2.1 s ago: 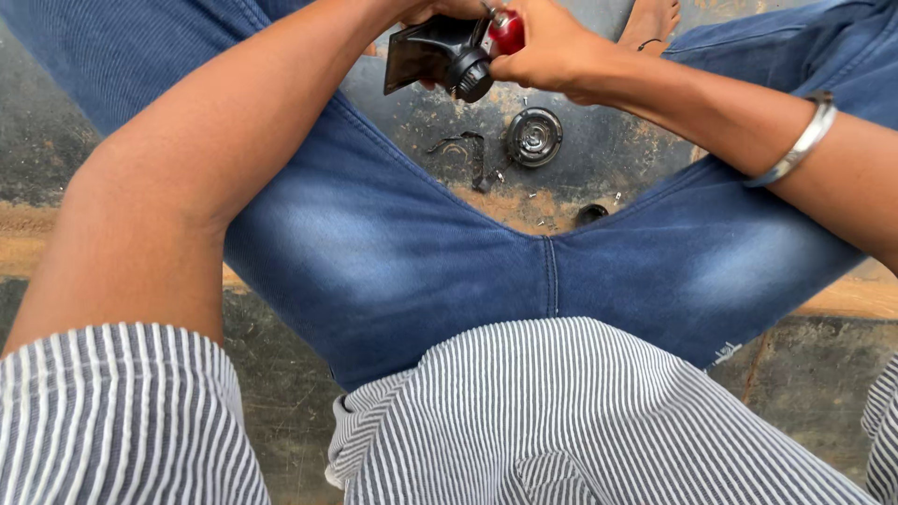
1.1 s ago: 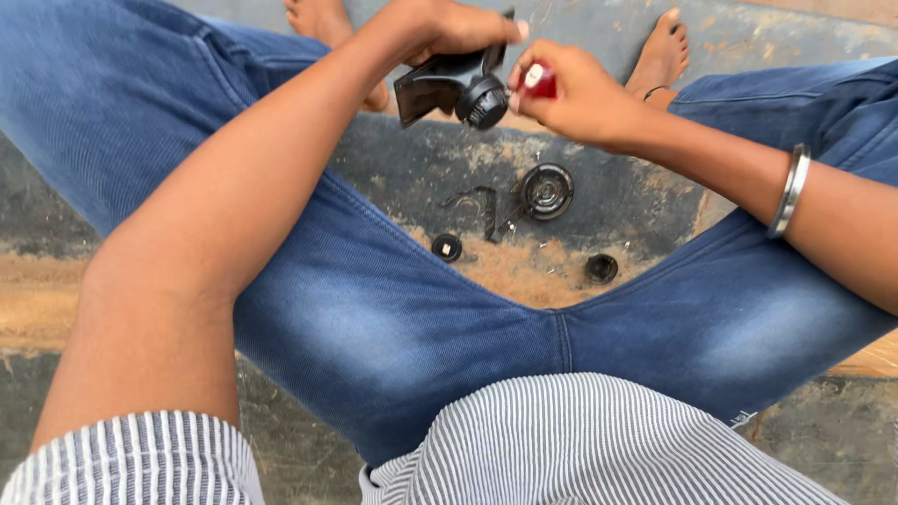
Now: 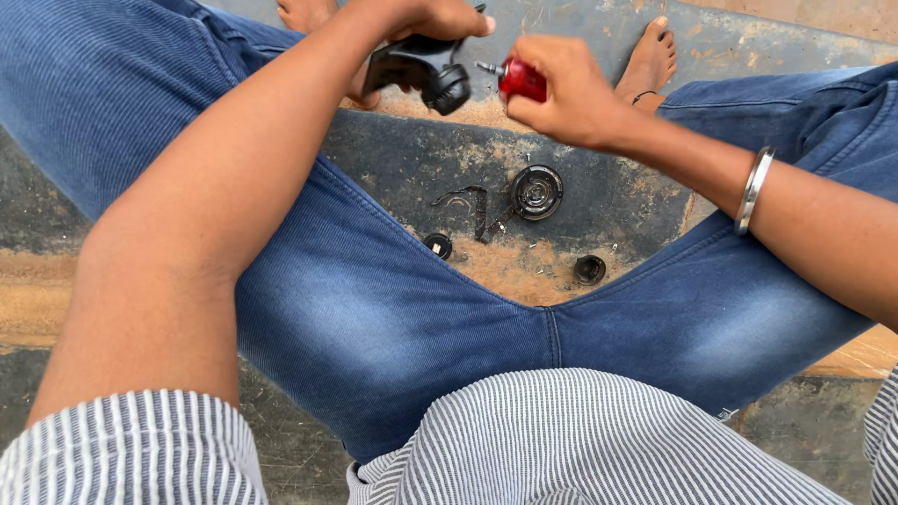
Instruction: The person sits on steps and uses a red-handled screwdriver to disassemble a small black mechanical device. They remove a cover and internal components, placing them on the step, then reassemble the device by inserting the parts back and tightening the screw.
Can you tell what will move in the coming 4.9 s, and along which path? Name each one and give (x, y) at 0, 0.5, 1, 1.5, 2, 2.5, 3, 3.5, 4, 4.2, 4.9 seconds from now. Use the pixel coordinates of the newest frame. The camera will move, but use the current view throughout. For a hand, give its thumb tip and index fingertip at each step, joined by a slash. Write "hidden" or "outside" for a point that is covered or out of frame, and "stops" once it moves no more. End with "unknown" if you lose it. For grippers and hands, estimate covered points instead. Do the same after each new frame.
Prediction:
black horn-shaped device with ribbed cap: (421, 69) (418, 56) outside outside outside outside outside outside outside outside outside
red-handled stubby screwdriver: (521, 79) (521, 138) outside outside outside outside outside outside outside outside outside
left hand: (484, 15)/(441, 31) outside/(449, 6) outside outside outside outside outside outside outside outside outside
right hand: (514, 106)/(523, 89) (531, 155)/(533, 131) outside outside outside outside outside outside outside outside outside

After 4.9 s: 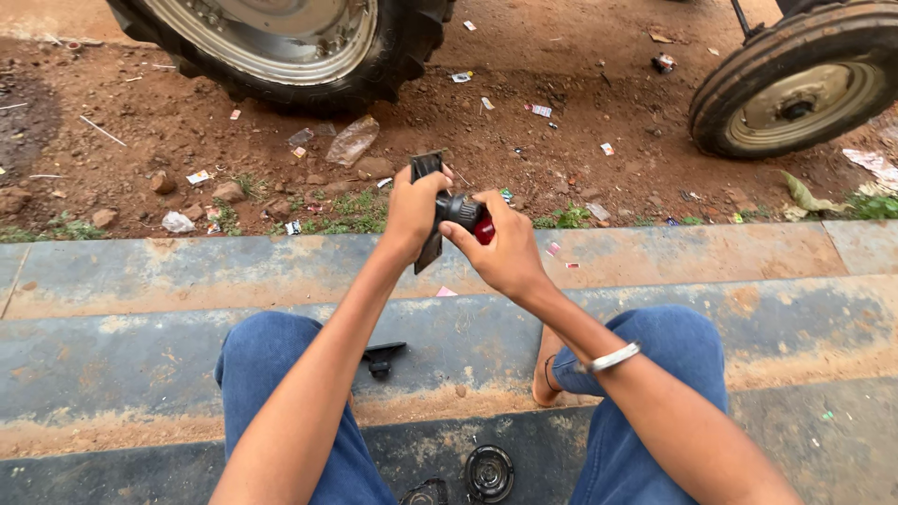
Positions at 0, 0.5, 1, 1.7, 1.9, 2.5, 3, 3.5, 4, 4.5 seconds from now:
black horn-shaped device with ribbed cap: (445, 209) (449, 208) (449, 224) (451, 226) (453, 224) (438, 233) (450, 217) (472, 217) (456, 210) (470, 181)
red-handled stubby screwdriver: (484, 229) (492, 225) (493, 233) (491, 233) (493, 235) (481, 257) (499, 238) (516, 229) (493, 224) hidden
left hand: (442, 180)/(446, 180) (442, 180)/(446, 187) (454, 190)/(457, 194) (458, 196)/(459, 201) (459, 195)/(458, 198) (456, 207)/(462, 202) (467, 181)/(464, 187) (475, 182)/(484, 204) (456, 180)/(464, 199) (480, 174)/(456, 172)
right hand: (443, 228)/(472, 208) (448, 225)/(474, 211) (451, 235)/(481, 221) (449, 237)/(485, 230) (451, 235)/(479, 230) (445, 247)/(471, 234) (465, 226)/(483, 211) (481, 214)/(497, 214) (465, 208)/(480, 197) (488, 205)/(492, 195)

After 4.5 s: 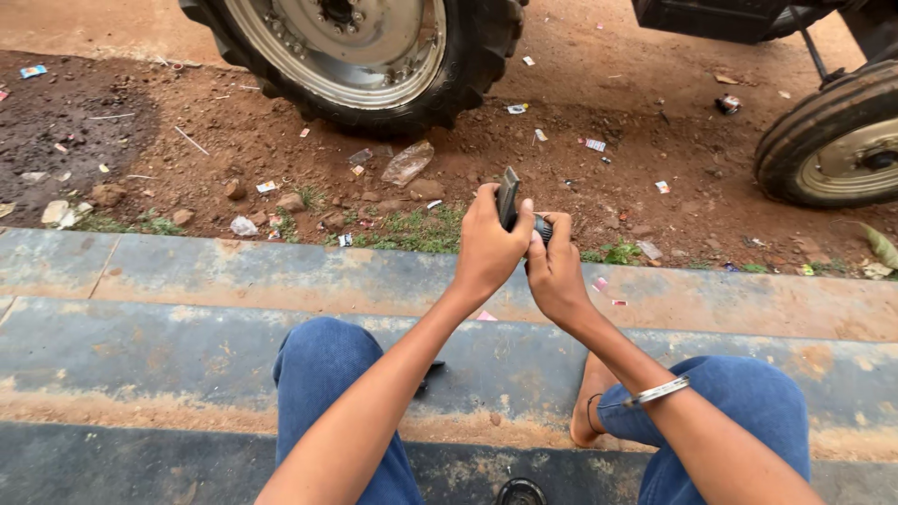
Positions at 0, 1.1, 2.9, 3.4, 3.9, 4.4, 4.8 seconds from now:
black horn-shaped device with ribbed cap: (516, 209) (501, 233) (456, 408) (422, 427) (433, 450) (523, 272) (537, 236)
red-handled stubby screwdriver: hidden hidden hidden hidden hidden (440, 250) (516, 272)
left hand: (527, 204)/(503, 200) (476, 200)/(514, 206) (436, 200)/(431, 216) (443, 191)/(438, 202) (441, 198)/(431, 206) (452, 187)/(461, 231) (546, 216)/(543, 243)
right hand: (532, 233)/(537, 224) (539, 229)/(521, 225) (480, 434)/(472, 409) (460, 440)/(456, 427) (459, 448)/(458, 438) (544, 301)/(536, 311) (571, 256)/(556, 266)

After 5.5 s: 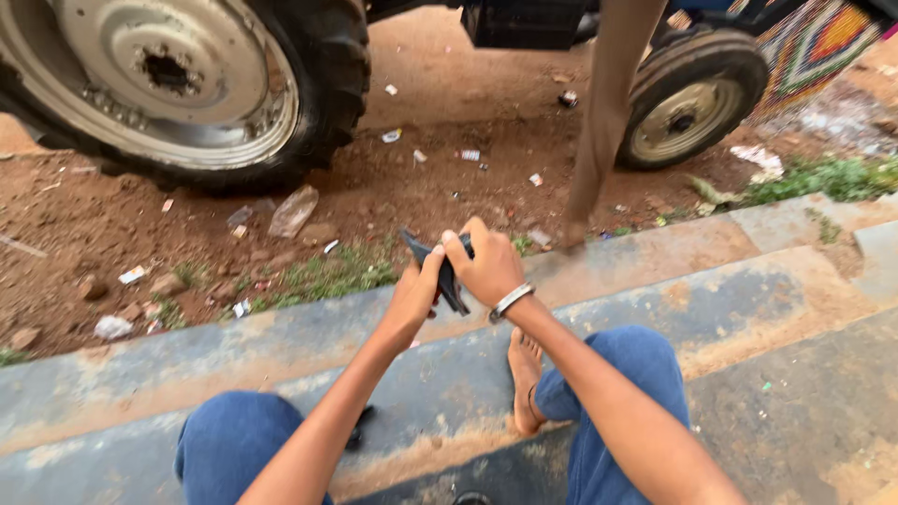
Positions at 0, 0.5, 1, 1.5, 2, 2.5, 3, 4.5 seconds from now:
black horn-shaped device with ribbed cap: (443, 267) (420, 289) (422, 291) (432, 292) (430, 291) (429, 299) (428, 307) (432, 313)
red-handled stubby screwdriver: (434, 300) hidden hidden hidden (424, 322) (425, 333) (425, 342) (429, 347)
left hand: (436, 247)/(441, 277) (387, 238)/(406, 283) (406, 249)/(408, 274) (411, 256)/(414, 287) (419, 257)/(411, 267) (402, 262)/(426, 287) (396, 276)/(431, 315) (412, 278)/(428, 325)
right hand: (448, 238)/(467, 244) (427, 264)/(448, 262) (424, 255)/(446, 263) (440, 240)/(451, 257) (438, 242)/(441, 259) (442, 246)/(448, 272) (435, 280)/(446, 274) (435, 287)/(464, 229)

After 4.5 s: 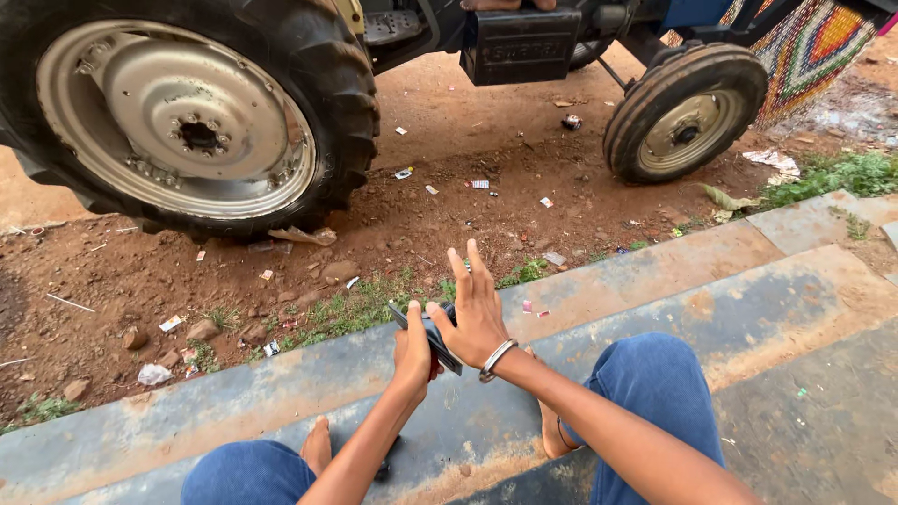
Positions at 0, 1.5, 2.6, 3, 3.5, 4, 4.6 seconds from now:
red-handled stubby screwdriver: (434, 368) (432, 374) (434, 370) (427, 366) (409, 369) hidden hidden
left hand: (413, 302)/(431, 346) (406, 309)/(436, 345) (425, 303)/(421, 345) (423, 301)/(432, 349) (412, 299)/(425, 344) (421, 301)/(401, 317) (421, 299)/(412, 320)
right hand: (433, 309)/(456, 251) (424, 319)/(400, 277) (445, 309)/(450, 324) (442, 301)/(455, 309) (443, 300)/(453, 317) (451, 294)/(454, 313) (450, 300)/(450, 301)

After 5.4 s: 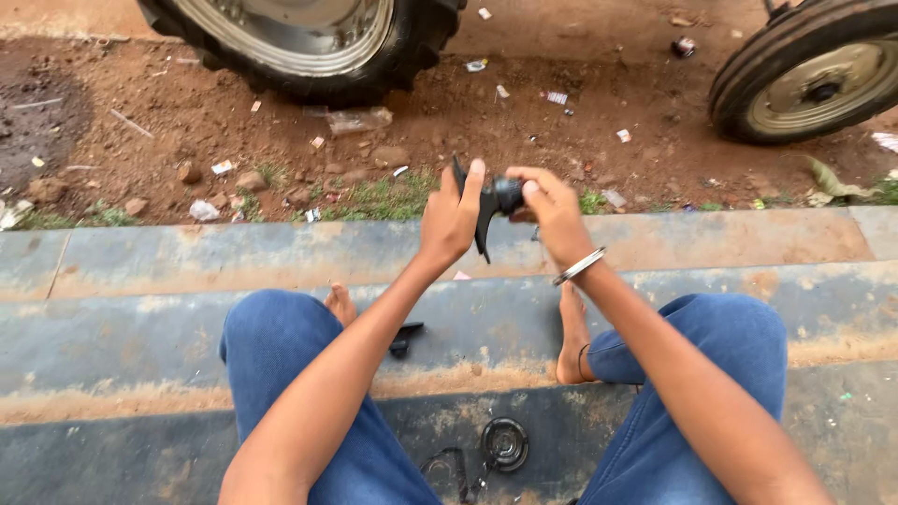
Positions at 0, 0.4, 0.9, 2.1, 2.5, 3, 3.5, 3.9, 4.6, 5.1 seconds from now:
black horn-shaped device with ribbed cap: (487, 203) (491, 202) (507, 212) (525, 201) (525, 194) (530, 195) (505, 179) (526, 160) (500, 175) (509, 166)
left hand: (475, 170)/(462, 186) (487, 172)/(471, 174) (534, 223)/(492, 185) (536, 226)/(502, 173) (534, 220)/(501, 166) (544, 218)/(508, 162) (527, 189)/(478, 153) (535, 190)/(490, 137) (522, 211)/(487, 154) (523, 203)/(481, 139)
right hand: (528, 187)/(511, 180) (518, 184)/(514, 178) (541, 171)/(530, 190) (559, 163)/(541, 185) (562, 160)/(548, 184) (566, 158)/(547, 180) (526, 154)/(510, 141) (551, 142)/(555, 111) (542, 139)/(512, 148) (560, 132)/(527, 138)

